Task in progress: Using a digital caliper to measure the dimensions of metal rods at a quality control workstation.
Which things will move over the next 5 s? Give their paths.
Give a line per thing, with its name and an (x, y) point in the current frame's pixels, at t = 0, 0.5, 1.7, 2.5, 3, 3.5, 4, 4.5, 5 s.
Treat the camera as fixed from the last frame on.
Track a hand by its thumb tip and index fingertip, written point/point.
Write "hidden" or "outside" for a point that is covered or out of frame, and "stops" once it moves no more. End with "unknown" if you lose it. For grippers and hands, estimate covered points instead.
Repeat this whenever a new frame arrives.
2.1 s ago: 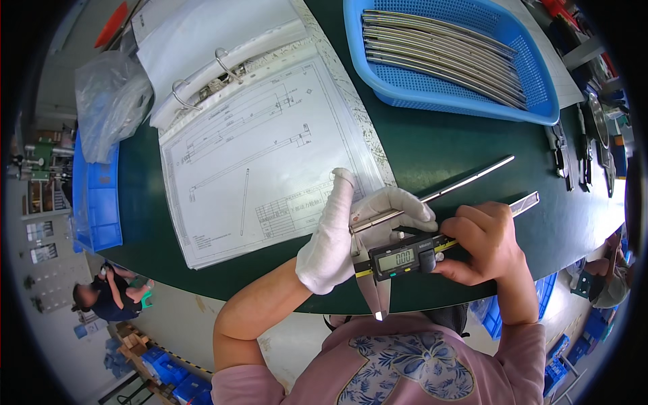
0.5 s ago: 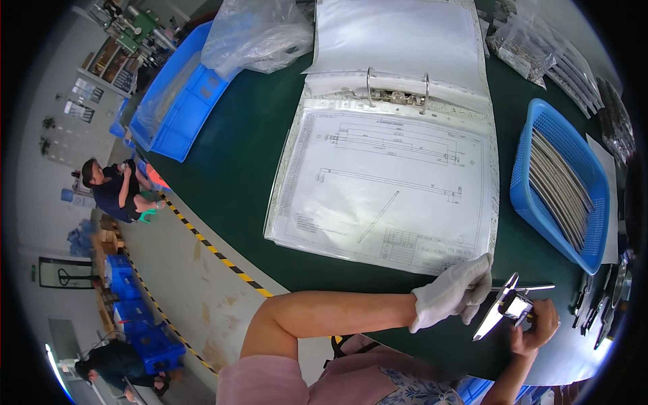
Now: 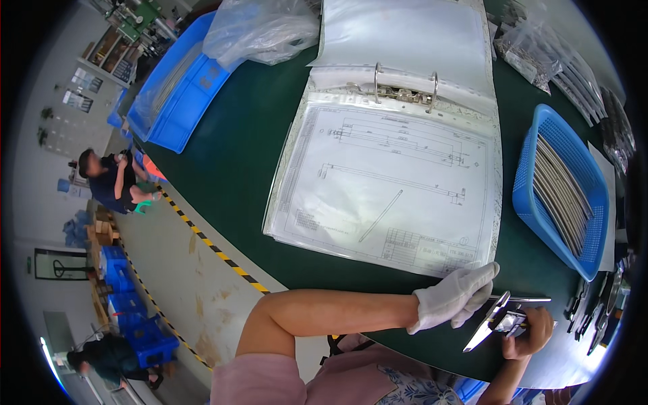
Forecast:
digital caliper: (509, 322) (484, 339) hidden (480, 326) (476, 326) (481, 323) (485, 321) (484, 327) (492, 324)
steel rod: (508, 299) (535, 260) (545, 127) (565, 162) stops
steel rod: hidden hidden hidden hidden hidden hidden (570, 186) (465, 109) (430, 178)
left hand: (497, 259)/(467, 295) (466, 210)/(440, 270) (531, 62)/(530, 75) (544, 196)/(543, 189) (535, 209)/(537, 193) (536, 208)/(534, 192) (562, 188)/(561, 180) (478, 144)/(472, 146) (460, 207)/(453, 213)
right hand: (506, 334)/(525, 311) (476, 346)/(501, 325) unknown

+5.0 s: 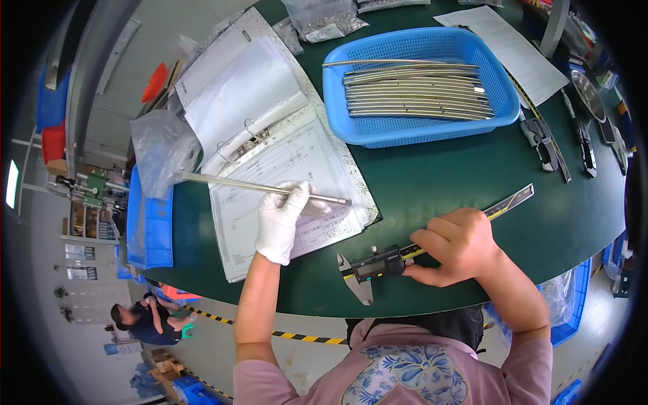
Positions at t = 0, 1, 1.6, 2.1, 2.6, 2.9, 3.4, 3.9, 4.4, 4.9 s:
digital caliper: (425, 246) (431, 229) (429, 229) (427, 232) (432, 228) (431, 228) (431, 229) (430, 249) (428, 270) (485, 207)
steel rod: (267, 188) (287, 217) (287, 216) (288, 215) (277, 211) (277, 212) (278, 213) (280, 212) (323, 243) (381, 206)
left hand: (306, 186)/(313, 192) (314, 208)/(321, 207) (313, 207)/(319, 208) (308, 205)/(318, 210) (288, 200)/(303, 201) (287, 200)/(301, 199) (291, 202)/(304, 204) (297, 204)/(305, 204) (376, 238)/(387, 234) (297, 193)/(360, 207)
right hand: (412, 263)/(430, 243) (426, 245)/(441, 213) (427, 245)/(436, 214) (428, 246)/(435, 219) (424, 245)/(446, 218) stops

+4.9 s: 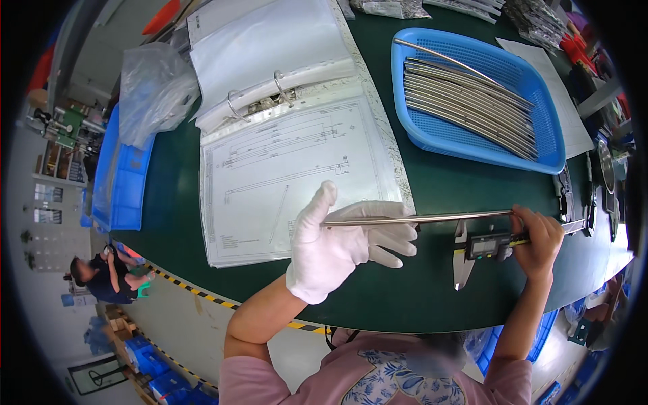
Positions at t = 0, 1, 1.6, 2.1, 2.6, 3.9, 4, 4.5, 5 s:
digital caliper: (511, 241) (449, 276) (439, 268) (439, 268) (436, 269) (483, 290) (477, 286) (478, 273) (467, 263)
steel rod: (423, 219) (442, 220) (446, 225) (448, 225) (448, 225) (443, 147) (294, 139) (314, 216) (293, 231)
left hand: (336, 183)/(407, 217) (359, 187)/(417, 223) (364, 191)/(423, 224) (376, 196)/(423, 227) (378, 199)/(424, 230) (350, 261)/(386, 238) (339, 256)/(344, 243) (381, 211)/(404, 225) (366, 207)/(391, 222)
right hand: (512, 217)/(518, 209) (443, 290)/(463, 261) (432, 285)/(452, 256) (433, 284)/(451, 254) (435, 284)/(449, 257) (475, 298)/(502, 264) (471, 291)/(497, 260) (468, 286)/(491, 256) (459, 279)/(479, 247)

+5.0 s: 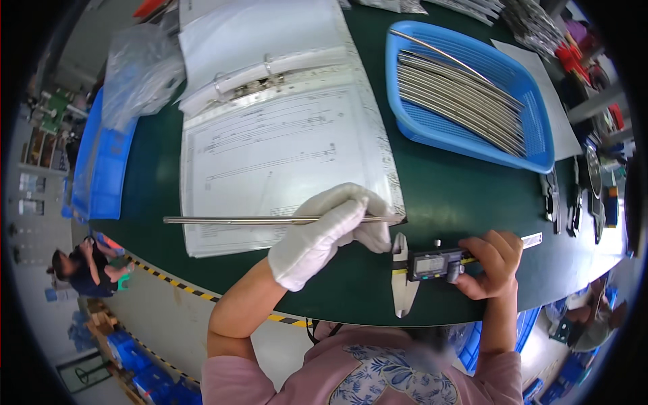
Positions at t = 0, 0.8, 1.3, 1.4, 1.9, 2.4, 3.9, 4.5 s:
digital caliper: (457, 259) (460, 262) (460, 261) (460, 261) (454, 262) (453, 259) (471, 256) (504, 224)
steel rod: (281, 220) (302, 228) (303, 229) (303, 229) (307, 230) (302, 227) (297, 226) (295, 223)
left hand: (359, 197)/(384, 215) (367, 217)/(374, 227) (368, 221)/(373, 232) (367, 221)/(372, 232) (369, 224)/(369, 235) (366, 219)/(368, 230) (397, 233)/(387, 252) (360, 199)/(360, 227)
right hand: (448, 275)/(469, 244) (450, 276)/(473, 245) (449, 277)/(471, 244) (451, 276)/(470, 244) (452, 275)/(466, 248) (449, 272)/(468, 246) (463, 268)/(493, 239) (485, 240)/(515, 215)

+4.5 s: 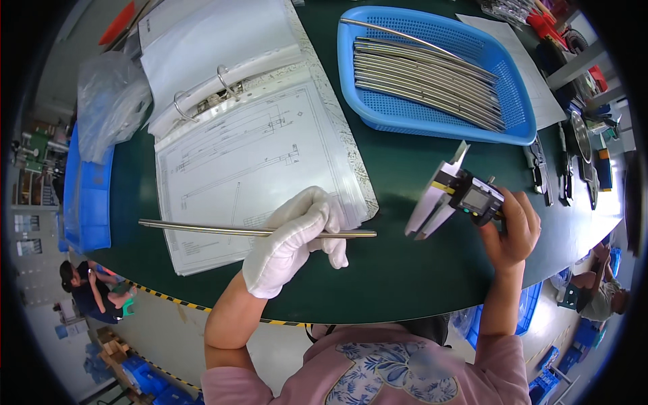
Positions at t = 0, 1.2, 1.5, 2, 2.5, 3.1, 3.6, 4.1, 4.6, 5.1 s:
digital caliper: (484, 202) (478, 201) (468, 201) (467, 192) (363, 261) (432, 218) (430, 250) (423, 249) (412, 268) (484, 195)
steel rod: (257, 233) (194, 266) (197, 270) (254, 211) (273, 186) (277, 183) (325, 187) (312, 181) (296, 225) (286, 224)
left hand: (318, 200)/(325, 228) (176, 162)/(192, 157) (165, 163)/(177, 156) (203, 148)/(198, 151) (229, 155)/(219, 152) (259, 183)/(271, 182) (365, 208)/(368, 235) (348, 210)/(357, 211) (345, 210)/(358, 244) (328, 205)/(343, 239)
right hand: (465, 222)/(496, 191) (466, 219)/(493, 204) (461, 219)/(488, 207) (453, 216)/(473, 202) (375, 272)/(369, 252) (443, 236)/(440, 221) (430, 252)/(431, 235) (421, 252)/(427, 235) (425, 263)/(416, 240) (470, 212)/(493, 186)

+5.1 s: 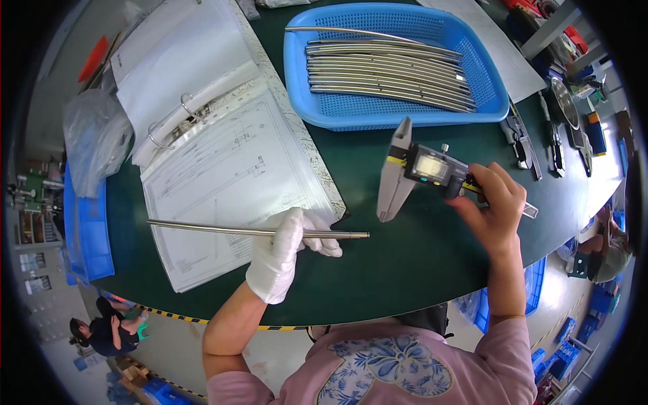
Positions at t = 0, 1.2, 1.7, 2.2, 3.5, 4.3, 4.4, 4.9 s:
digital caliper: (458, 179) (438, 199) (435, 199) (434, 200) (433, 200) (445, 197) (446, 196) (446, 192)
left hand: (294, 211)/(316, 241) (288, 216)/(305, 249) (288, 217)/(306, 251) (293, 219)/(313, 250) (294, 223)/(308, 250) (323, 226)/(331, 252) (320, 224)/(330, 253) (316, 226)/(334, 240)
right hand: (444, 198)/(467, 168) (433, 215)/(445, 172) (431, 217)/(444, 176) (431, 217)/(447, 183) (431, 217)/(446, 182) (436, 216)/(456, 189) (436, 214)/(455, 187) (451, 209)/(450, 168)

